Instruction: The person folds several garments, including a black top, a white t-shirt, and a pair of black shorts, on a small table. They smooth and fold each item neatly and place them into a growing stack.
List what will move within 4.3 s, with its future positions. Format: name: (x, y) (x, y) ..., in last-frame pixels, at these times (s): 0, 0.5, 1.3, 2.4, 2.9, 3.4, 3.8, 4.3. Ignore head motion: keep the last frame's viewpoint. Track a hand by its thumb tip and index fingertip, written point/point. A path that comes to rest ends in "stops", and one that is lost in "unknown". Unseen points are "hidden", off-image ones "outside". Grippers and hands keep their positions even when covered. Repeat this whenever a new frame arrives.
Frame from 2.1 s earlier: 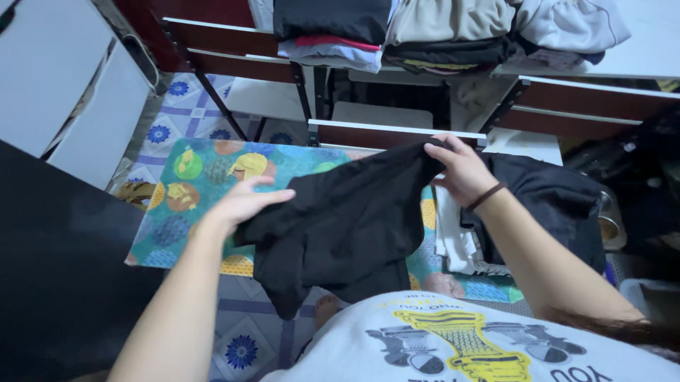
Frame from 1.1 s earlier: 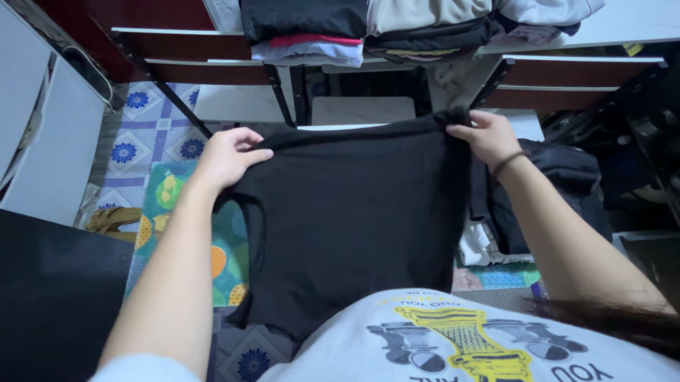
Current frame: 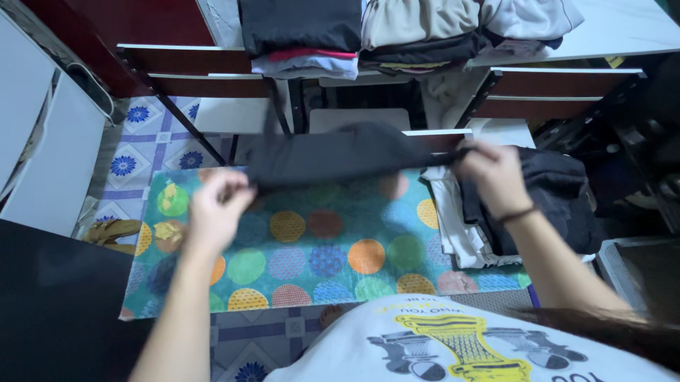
black top: (338, 157) (351, 127) (347, 154) (336, 211) (331, 200) (339, 203) (340, 204) (330, 220)
left hand: (247, 185)/(242, 177) (258, 116)/(254, 112) (256, 173)/(252, 179) (262, 234)/(253, 239) (231, 245)/(223, 241) (281, 163)/(272, 142) (289, 164)/(283, 155) (265, 233)/(270, 223)
right hand: (465, 159)/(456, 152) (447, 75)/(447, 68) (464, 151)/(458, 146) (418, 212)/(429, 209) (415, 205)/(428, 198) (395, 162)/(403, 144) (412, 138)/(409, 132) (411, 200)/(417, 196)

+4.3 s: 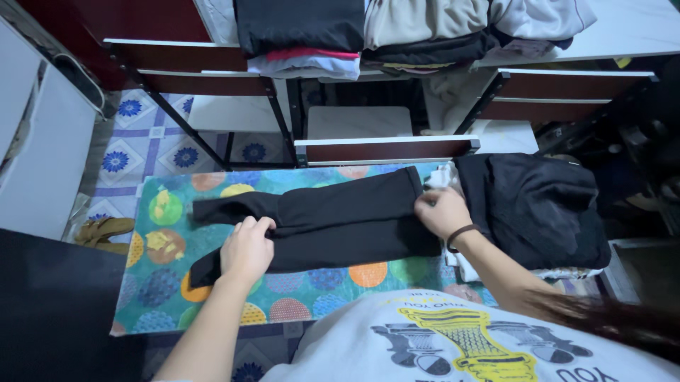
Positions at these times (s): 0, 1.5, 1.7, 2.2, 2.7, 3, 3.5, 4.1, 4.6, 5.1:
black top: (335, 225) (332, 243) (342, 239) (372, 243) (389, 256) (463, 248) (555, 208) (604, 236) stops
left hand: (267, 240)/(272, 229) (288, 253)/(267, 240) (312, 253)/(299, 245) (323, 217)/(358, 222) (383, 259)/(377, 250) (442, 229)/(440, 219) (518, 222)/(493, 188) (414, 204)/(436, 191) (404, 233)/(468, 182) (410, 239)/(465, 184)
right hand: (419, 203)/(425, 199) (371, 226)/(384, 216) (369, 227)/(368, 214) (407, 297)/(385, 288) (403, 262)/(413, 259) (488, 241)/(478, 227) (590, 220)/(599, 199) outside/(654, 188) outside/(629, 178) outside/(654, 178)

